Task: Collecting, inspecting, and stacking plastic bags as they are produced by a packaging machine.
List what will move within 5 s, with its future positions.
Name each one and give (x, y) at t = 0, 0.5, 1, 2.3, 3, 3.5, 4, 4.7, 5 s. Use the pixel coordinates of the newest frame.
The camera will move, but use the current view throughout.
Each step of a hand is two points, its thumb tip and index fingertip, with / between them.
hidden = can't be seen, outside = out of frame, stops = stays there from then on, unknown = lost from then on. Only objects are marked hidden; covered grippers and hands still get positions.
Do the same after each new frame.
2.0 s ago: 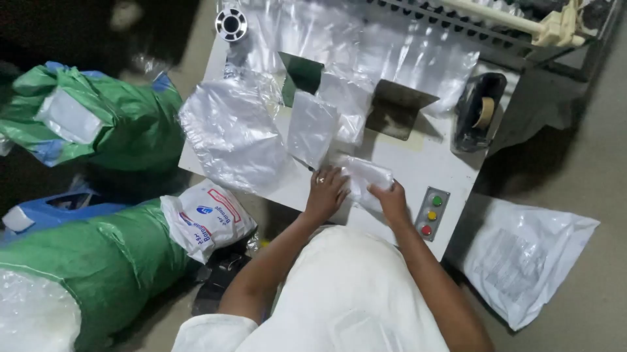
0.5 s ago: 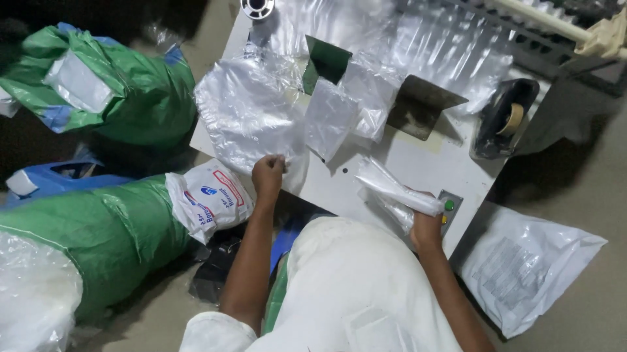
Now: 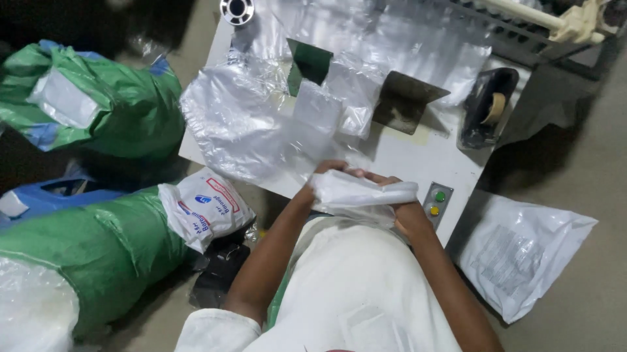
folded bundle of clear bags: (362, 194) (452, 192) (415, 179) (385, 178) (379, 201) (388, 169) (395, 181) (385, 181) (399, 190)
clear wrapper bag: (318, 156) (380, 181) (393, 169) (368, 175) (376, 193) (386, 169) (390, 178) (379, 178) (394, 188)
left hand: (360, 170)/(354, 172) (394, 171)/(389, 176) (446, 198)/(444, 194) (383, 179)/(383, 177) (377, 185)/(375, 177) (387, 180)/(379, 176) (392, 196)/(391, 189) (394, 202)/(397, 196) (405, 191)/(403, 184)
right hand: (375, 189)/(379, 189) (451, 201)/(461, 195) (415, 206)/(414, 206) (381, 196)/(395, 176) (392, 190)/(401, 177) (492, 122)/(487, 133) (475, 154)/(470, 162) (478, 156)/(467, 173) (416, 188)/(416, 199)

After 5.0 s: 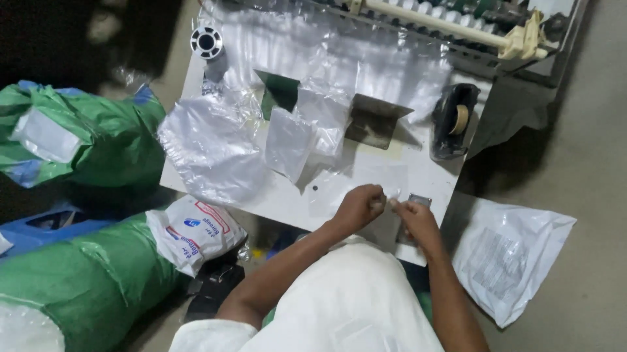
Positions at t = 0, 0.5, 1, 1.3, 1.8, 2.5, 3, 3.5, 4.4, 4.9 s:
folded bundle of clear bags: (377, 207) (375, 204) (335, 151) (322, 115) hidden hidden hidden hidden hidden hidden
flat packet of folded bags: (290, 144) (288, 138) (296, 127) hidden hidden hidden hidden hidden hidden hidden
stack of bag packets: (324, 117) (324, 117) (324, 117) (326, 112) (325, 123) (321, 119) (319, 130) stops
clear wrapper bag: (372, 205) (375, 204) (335, 151) (322, 115) hidden hidden hidden hidden hidden hidden
batch of clear plastic bags: hidden hidden hidden hidden (394, 77) (394, 77) (394, 77) (396, 88) (503, 164) (400, 257)
batch of clear plastic bags: hidden hidden hidden hidden (271, 45) (271, 45) (271, 45) (280, 53) (375, 182) (405, 182)
left hand: (382, 209)/(379, 201) (294, 167)/(287, 159) (307, 150)/(311, 131) (297, 76)/(302, 84) (319, 111)/(297, 109) (319, 110)/(291, 103) (247, 88)/(259, 94) (250, 45)/(256, 69) (370, 175)/(363, 178) (372, 265)/(382, 210)
right hand: (393, 204)/(395, 214) (380, 200)/(386, 196) (344, 140)/(348, 130) (317, 101)/(361, 102) (313, 102)/(323, 124) (314, 113)/(328, 124) (372, 182)/(382, 170) (420, 111)/(422, 117) (495, 185)/(534, 177) (403, 294)/(401, 283)

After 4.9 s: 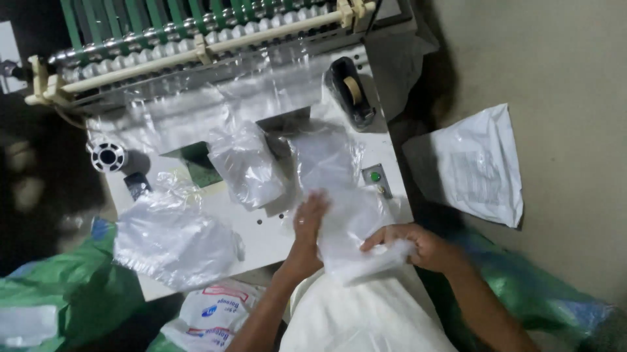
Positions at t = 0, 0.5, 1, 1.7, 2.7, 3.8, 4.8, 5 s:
batch of clear plastic bags: (358, 235) (374, 239) (341, 213) (329, 199) (265, 240) (348, 216) (340, 220) (340, 220)
batch of clear plastic bags: (325, 161) (325, 161) (325, 161) (325, 161) (325, 161) (325, 161) (328, 178) (348, 192)
left hand: (350, 254)/(329, 202) (359, 260)/(344, 239) (340, 204)/(337, 206) (328, 296)/(318, 285) (255, 236)/(254, 237) (389, 209)/(389, 209) (332, 182)/(320, 179) (338, 225)/(334, 218)
right hand: (385, 262)/(381, 253) (402, 266)/(387, 227) (345, 221)/(334, 214) (341, 221)/(339, 197) (275, 254)/(278, 237) (353, 208)/(345, 211) (357, 160)/(362, 168) (359, 192)/(355, 186)

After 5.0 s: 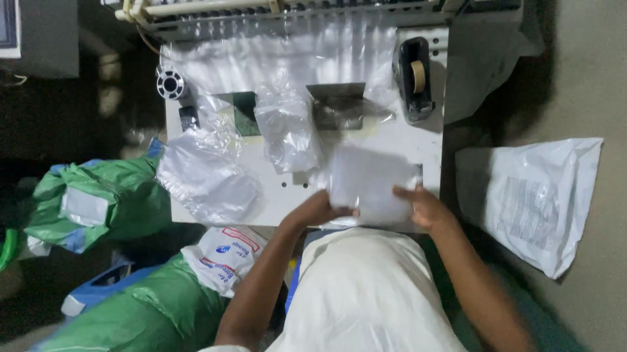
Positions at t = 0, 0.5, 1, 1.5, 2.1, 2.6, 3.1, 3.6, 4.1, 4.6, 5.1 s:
batch of clear plastic bags: (358, 209) (358, 209) (346, 198) hidden hidden hidden hidden hidden hidden hidden hidden
batch of clear plastic bags: (372, 184) (360, 230) (351, 219) (351, 208) (352, 175) (363, 174) (361, 190) (341, 193) (359, 192) (346, 196) (347, 202)
clear wrapper bag: hidden hidden hidden hidden hidden hidden hidden hidden (231, 190) (241, 189) (316, 208)
left hand: (354, 213)/(353, 205) (339, 244)/(326, 202) (342, 236)/(333, 223) (338, 199)/(333, 195) (330, 181)/(333, 179) (338, 211)/(334, 206) (342, 204)/(334, 184) (329, 203)/(294, 183) (247, 200)/(245, 204) (245, 190)/(249, 192) (330, 193)/(331, 192)
right hand: (388, 188)/(386, 181) (370, 214)/(367, 217) (337, 172)/(336, 168) (353, 206)/(360, 198) (353, 195)/(359, 182) (363, 190)/(378, 177) (346, 194)/(358, 184) (335, 200)/(344, 185) (369, 188)/(381, 175) (352, 191)/(359, 184) (360, 195)/(360, 181)

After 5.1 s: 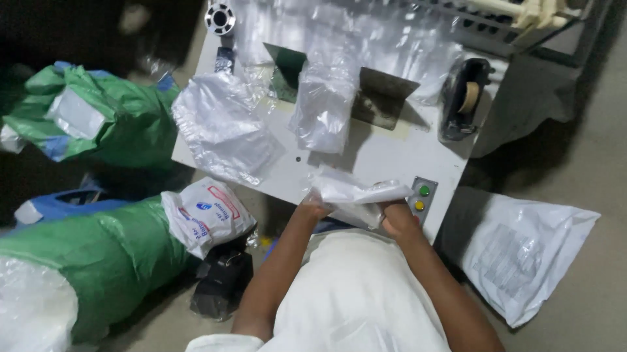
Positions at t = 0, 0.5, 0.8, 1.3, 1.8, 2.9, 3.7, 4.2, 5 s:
stack of bag packets: (324, 108) (324, 108) (324, 108) (324, 108) (324, 108) (324, 108) (324, 108) (324, 108) (314, 85)
batch of clear plastic bags: (358, 194) (412, 210) (394, 216) (378, 185) (369, 177) (371, 178) (383, 182) (377, 189) hidden
clear wrapper bag: (323, 191) (374, 182) (382, 196) (370, 184) (369, 177) (371, 178) (383, 182) (377, 189) hidden
left hand: (342, 181)/(343, 180) (396, 192)/(393, 188) (405, 201)/(406, 196) (375, 192)/(383, 174) (363, 174)/(367, 165) (371, 180)/(365, 174) (387, 193)/(393, 189) (366, 144)/(362, 144) (309, 84)/(292, 75)
right hand: (374, 191)/(377, 178) (403, 214)/(419, 204) (408, 195)/(394, 195) (384, 176)/(396, 177) (359, 209)/(362, 196) (449, 138)/(454, 138) (437, 160)/(428, 171) (382, 174)/(387, 173) (315, 83)/(324, 88)

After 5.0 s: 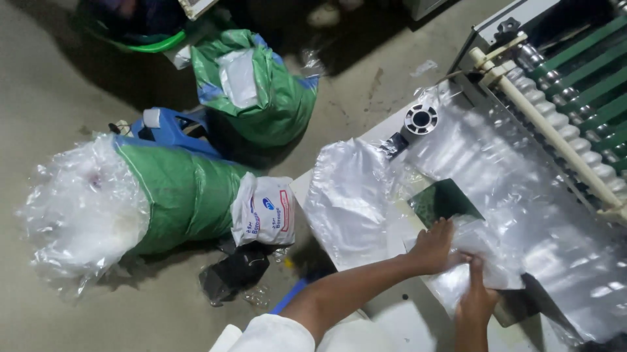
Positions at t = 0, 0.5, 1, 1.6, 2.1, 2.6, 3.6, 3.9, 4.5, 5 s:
stack of bag packets: (475, 259) (459, 269) (404, 297) (214, 270) (226, 206) (232, 217) (220, 201) stops
white printed carrier bag: (264, 209) (264, 209) (264, 209) (270, 224) (283, 211) (259, 214) (333, 245) stops
batch of clear plastic bags: (465, 156) (465, 156) (465, 156) (465, 156) (465, 156) (465, 156) (465, 156) (465, 156) (383, 155) (398, 255)
batch of clear plastic bags: (568, 264) (568, 264) (568, 264) (568, 264) (568, 264) (568, 264) (568, 264) (568, 264) (455, 221) outside
left hand: (472, 258)/(453, 219) (456, 276)/(448, 243) (413, 298)/(391, 261) (237, 250)/(235, 251) (242, 240)/(242, 240) (213, 228)/(209, 233) (246, 206)/(247, 204) (270, 228)/(279, 231) (366, 136)/(359, 143) (379, 244)/(359, 240)
right hand: (477, 257)/(477, 259) (458, 277)/(458, 263) (373, 284)/(379, 273) (240, 224)/(249, 226) (240, 209)/(259, 211) (244, 224)/(267, 220) (258, 268)/(264, 261) (353, 293)/(359, 293) (465, 240)/(468, 241) outside

